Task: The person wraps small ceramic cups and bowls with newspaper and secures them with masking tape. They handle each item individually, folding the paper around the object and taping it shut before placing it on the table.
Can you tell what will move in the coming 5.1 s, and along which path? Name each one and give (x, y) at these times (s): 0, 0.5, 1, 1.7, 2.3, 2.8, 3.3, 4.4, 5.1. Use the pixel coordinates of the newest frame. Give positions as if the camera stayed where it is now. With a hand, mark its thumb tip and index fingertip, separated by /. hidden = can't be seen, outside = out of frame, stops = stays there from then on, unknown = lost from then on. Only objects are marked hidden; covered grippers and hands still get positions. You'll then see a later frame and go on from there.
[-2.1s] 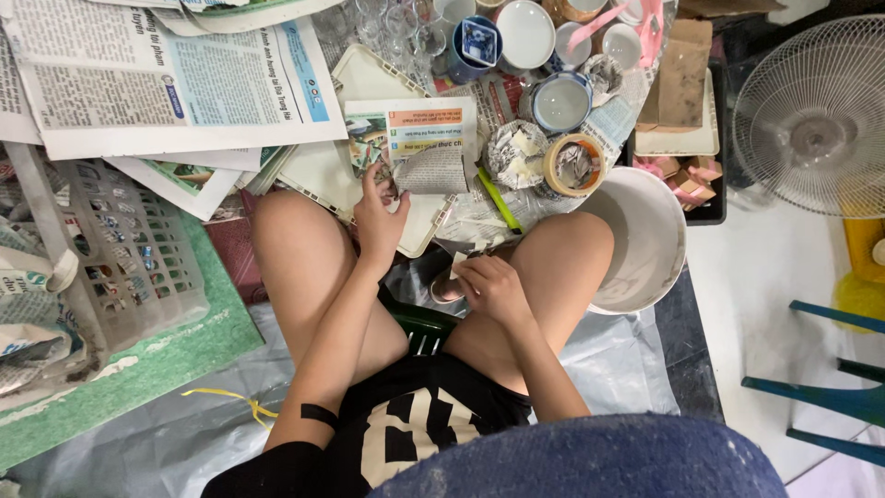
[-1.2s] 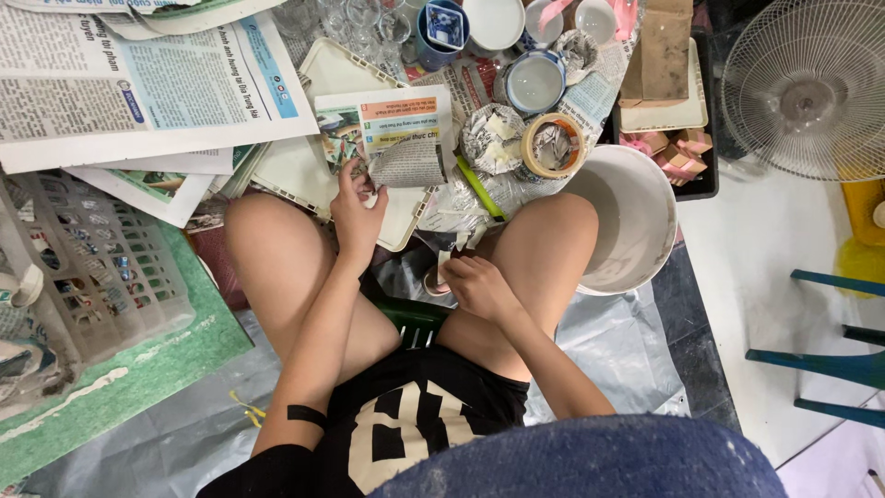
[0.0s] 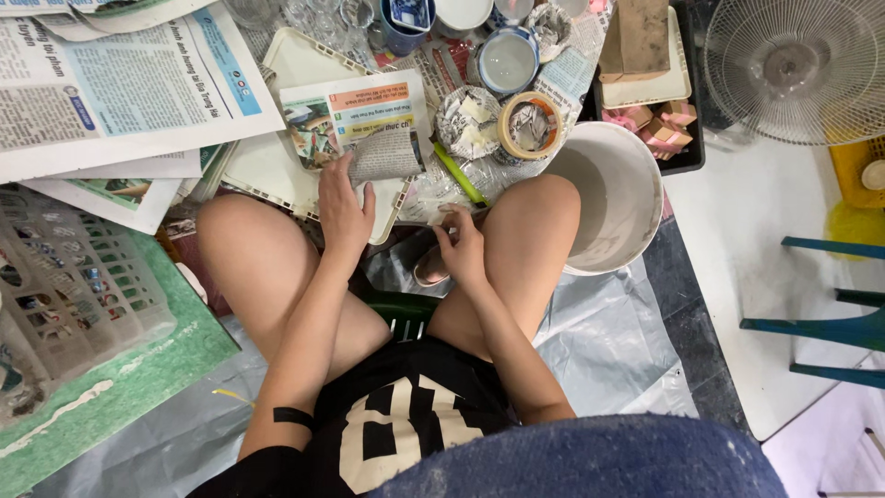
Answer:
cup wrapped in newspaper: (380, 149) (379, 146) (379, 146) (379, 146) (379, 146) (357, 149) stops
strip of masking tape: (436, 219) (436, 216) (432, 223) (459, 244) (391, 202) hidden hidden hidden hidden
left hand: (369, 183)/(348, 151) (422, 230)/(419, 212) (421, 230)/(421, 221) (421, 244)/(425, 232) (340, 195)/(331, 181) (361, 179)/(341, 167) (362, 170)/(346, 169) (332, 171)/(329, 163) (356, 177)/(351, 169)
right hand: (437, 227)/(446, 206) (435, 230)/(446, 204) (439, 222)/(442, 214) (459, 252)/(464, 236) (390, 209)/(389, 199) (343, 148)/(323, 96) (356, 151)/(349, 133) (339, 137)/(330, 134) (346, 139)/(345, 141)

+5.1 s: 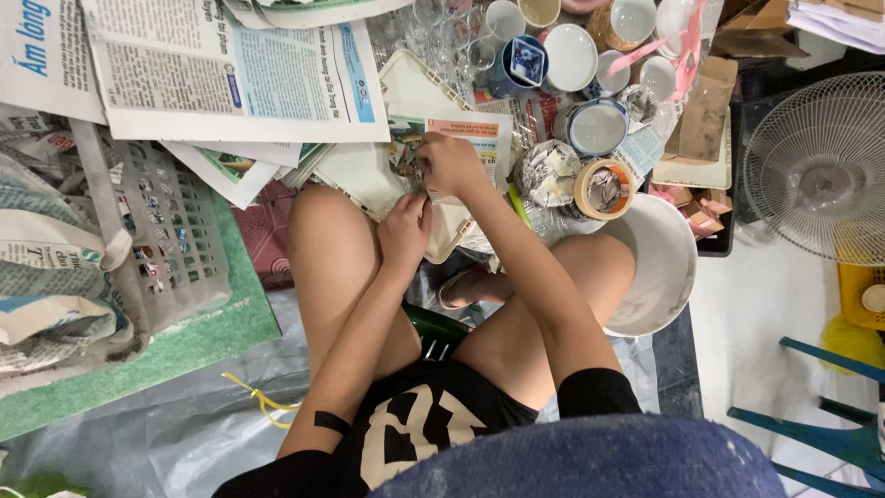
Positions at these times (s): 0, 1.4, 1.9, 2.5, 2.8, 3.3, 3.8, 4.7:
left hand: (429, 204)/(425, 195) (430, 202)/(422, 170) (427, 207)/(394, 169) (413, 202)/(411, 197) (417, 205)/(417, 195) (430, 224)/(432, 187) (437, 229)/(435, 210) (434, 225)/(432, 199)
right hand: (429, 168)/(427, 169) (459, 163)/(454, 146) (431, 212)/(438, 172) (432, 216)/(435, 180) (431, 223)/(433, 186) (434, 209)/(433, 186) (441, 224)/(440, 182) (434, 223)/(438, 190)

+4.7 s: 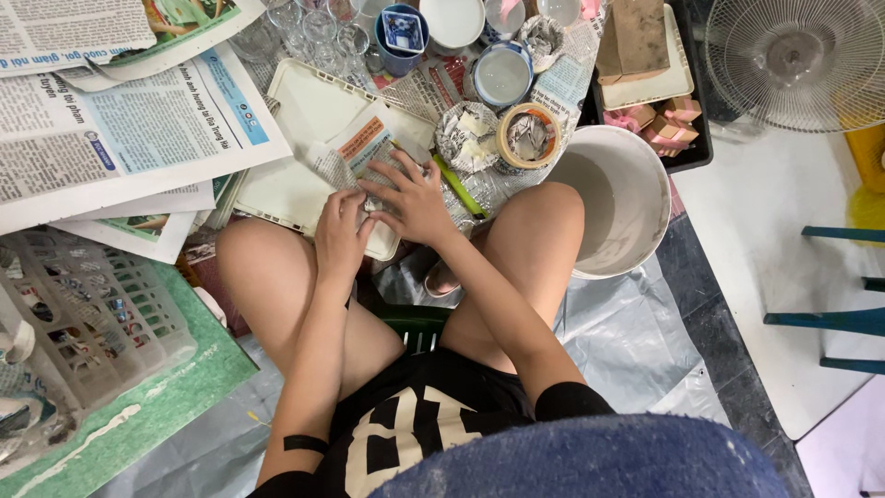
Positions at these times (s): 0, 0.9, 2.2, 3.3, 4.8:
cup wrapped in newspaper: (371, 177) (370, 199) (360, 182) (407, 208) (342, 218)
left hand: (375, 219)/(362, 195) (383, 226)/(358, 217) (372, 209)/(332, 186) (404, 245)/(380, 202) (313, 196)/(360, 196)
right hand: (372, 218)/(363, 184) (395, 181)/(384, 164) (327, 149)/(325, 136) (396, 221)/(402, 183) (365, 244)/(364, 227)

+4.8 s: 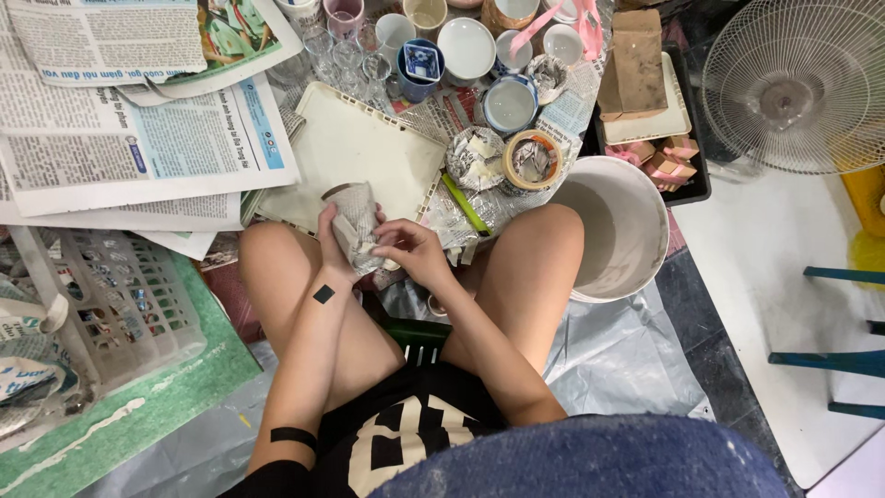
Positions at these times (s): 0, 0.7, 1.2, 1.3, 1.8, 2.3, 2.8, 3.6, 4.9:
cup wrapped in newspaper: (357, 225) (349, 217) (348, 207) (359, 212) (386, 230) (396, 240) (386, 230) (361, 215) (368, 217)
strip of masking tape: hidden hidden hidden hidden (451, 263) (457, 270) (471, 294) (419, 248) (392, 232)
left hand: (331, 204)/(374, 206) (322, 208)/(359, 200) (326, 204)/(355, 195) (344, 205)/(373, 201) (384, 218)/(412, 218) (392, 224)/(415, 223) (372, 211)/(405, 214) (329, 204)/(368, 198) (341, 202)/(381, 204)
right hand: (377, 251)/(377, 235) (379, 262)/(387, 254) (455, 250)/(458, 235) (452, 249)/(455, 238) (454, 272)/(455, 273) (455, 283)/(459, 281) (476, 316)/(476, 310) (410, 260)/(424, 239) (401, 237)/(407, 234)

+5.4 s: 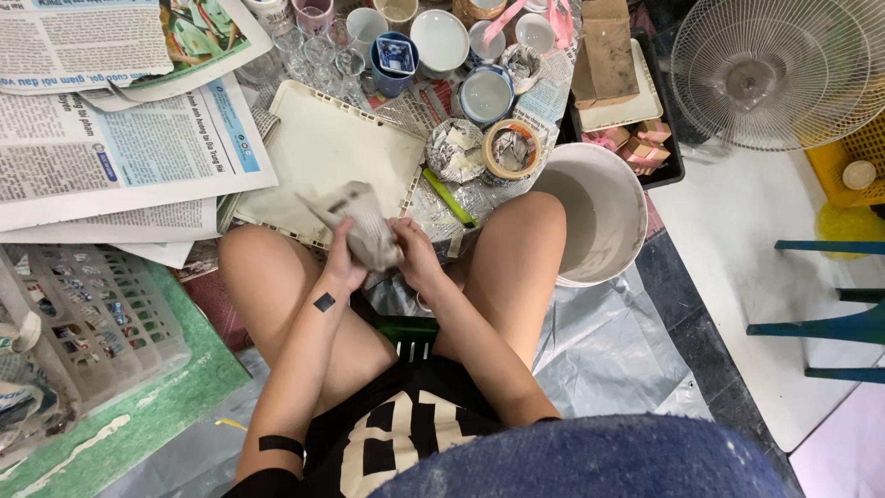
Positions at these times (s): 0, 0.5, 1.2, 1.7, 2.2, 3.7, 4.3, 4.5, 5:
cup wrapped in newspaper: (364, 225) (348, 211) (371, 209) (356, 216) (358, 213) (373, 213) (372, 216) (379, 219) (392, 212)
left hand: (349, 219)/(377, 219) (370, 228)/(364, 217) (387, 221)/(354, 185) (378, 234)/(348, 187) (382, 227)/(335, 174) (370, 224)/(354, 200) (351, 208)/(344, 215) (368, 221)/(347, 196) (388, 229)/(381, 201)
right hand: (389, 223)/(394, 228) (397, 212)/(379, 205) (401, 211)/(396, 193) (380, 212)/(378, 193) (381, 212)/(379, 192) (404, 182)/(409, 178) (386, 177)/(391, 171) (382, 181)/(385, 174) (404, 208)/(398, 187)

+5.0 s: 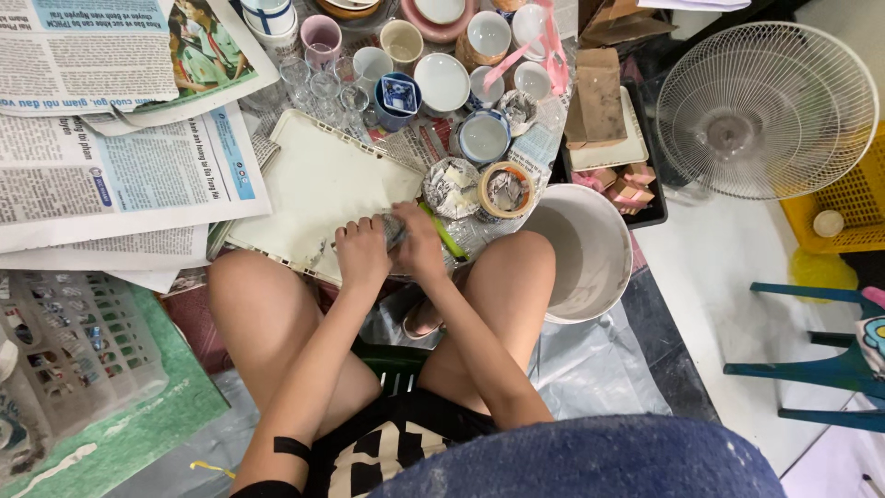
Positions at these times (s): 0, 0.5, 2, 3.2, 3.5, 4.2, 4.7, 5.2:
cup wrapped in newspaper: (386, 235) (387, 236) (353, 234) (368, 253) (370, 254) (361, 254) (346, 254) (353, 259)
strip of masking tape: hidden hidden hidden (379, 236) (376, 237) (362, 244) hidden hidden
left hand: (381, 252)/(375, 224) (389, 252)/(377, 216) (369, 241)/(344, 211) (381, 257)/(366, 230) (383, 254)/(365, 232) (376, 259)/(352, 239) (351, 243)/(340, 234) (379, 259)/(358, 228)
right hand: (398, 232)/(393, 211) (391, 232)/(390, 218) (437, 340)/(438, 330) (374, 249)/(389, 231) (376, 243)/(388, 229) (367, 221)/(365, 225) (350, 246)/(348, 231) (345, 215)/(335, 233)

